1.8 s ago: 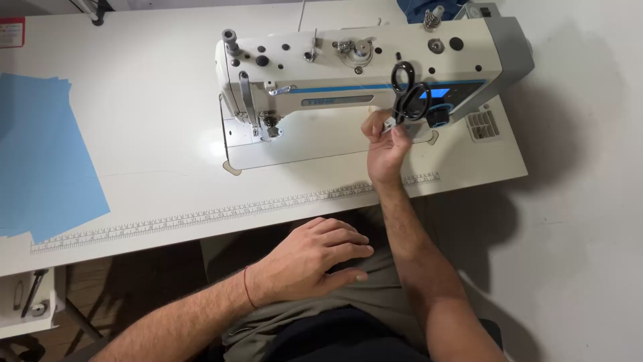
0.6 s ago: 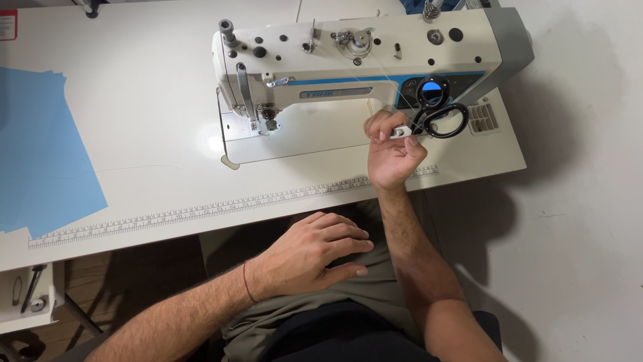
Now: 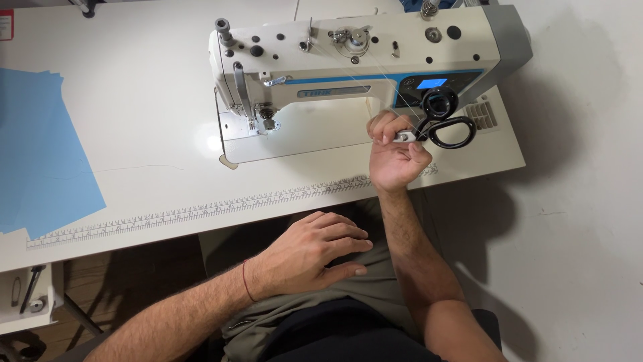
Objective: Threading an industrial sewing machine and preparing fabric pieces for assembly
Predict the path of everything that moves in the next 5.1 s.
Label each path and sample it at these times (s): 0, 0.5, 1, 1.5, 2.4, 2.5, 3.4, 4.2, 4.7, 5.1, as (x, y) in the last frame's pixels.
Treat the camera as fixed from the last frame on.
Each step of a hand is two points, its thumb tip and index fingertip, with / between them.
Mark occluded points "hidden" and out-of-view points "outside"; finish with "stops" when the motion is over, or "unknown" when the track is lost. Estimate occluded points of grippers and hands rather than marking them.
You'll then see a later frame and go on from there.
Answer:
black-handled scissors: (425, 131) (421, 136) (422, 151) (435, 159) (422, 152) (424, 153) (425, 155) (422, 153) (424, 154) (421, 148)
right hand: (411, 143)/(388, 143) (407, 147)/(384, 150) (409, 156)/(388, 157) (422, 164)/(396, 166) (412, 161)/(390, 163) (414, 162)/(391, 165) (414, 164)/(392, 166) (411, 161)/(389, 165) stops

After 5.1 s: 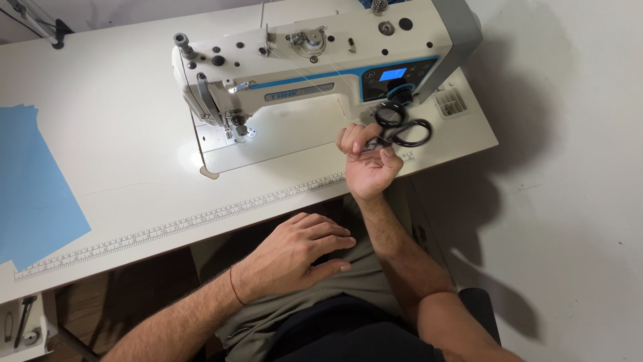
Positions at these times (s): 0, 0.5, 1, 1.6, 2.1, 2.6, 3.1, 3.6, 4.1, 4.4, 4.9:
black-handled scissors: (388, 136) (390, 137) (405, 130) (417, 120) (429, 143) (427, 169) stops
right hand: (382, 148)/(359, 152) (393, 149)/(360, 151) (415, 145)/(383, 157) (433, 133)/(398, 151) (447, 152)/(416, 175) (442, 179)/(415, 196) (442, 185)/(416, 203) (441, 184)/(421, 203) (438, 183)/(413, 198) stops

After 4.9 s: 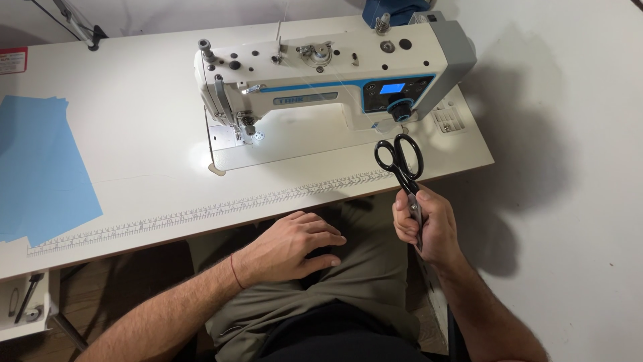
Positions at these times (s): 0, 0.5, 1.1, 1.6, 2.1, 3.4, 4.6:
left hand: (341, 263)/(342, 245) (341, 265)/(341, 247) (340, 266)/(342, 248) (339, 264)/(339, 244) (327, 256)/(329, 214) (333, 250)/(331, 204) (339, 245)/(310, 163)

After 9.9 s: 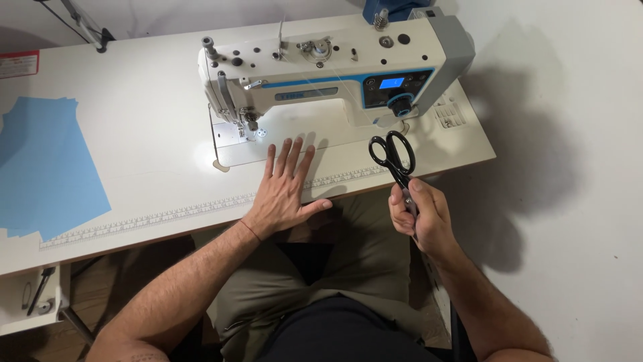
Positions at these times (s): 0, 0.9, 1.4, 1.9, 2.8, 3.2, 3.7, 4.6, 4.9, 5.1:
left hand: (335, 204)/(314, 147) (338, 205)/(320, 159) stops

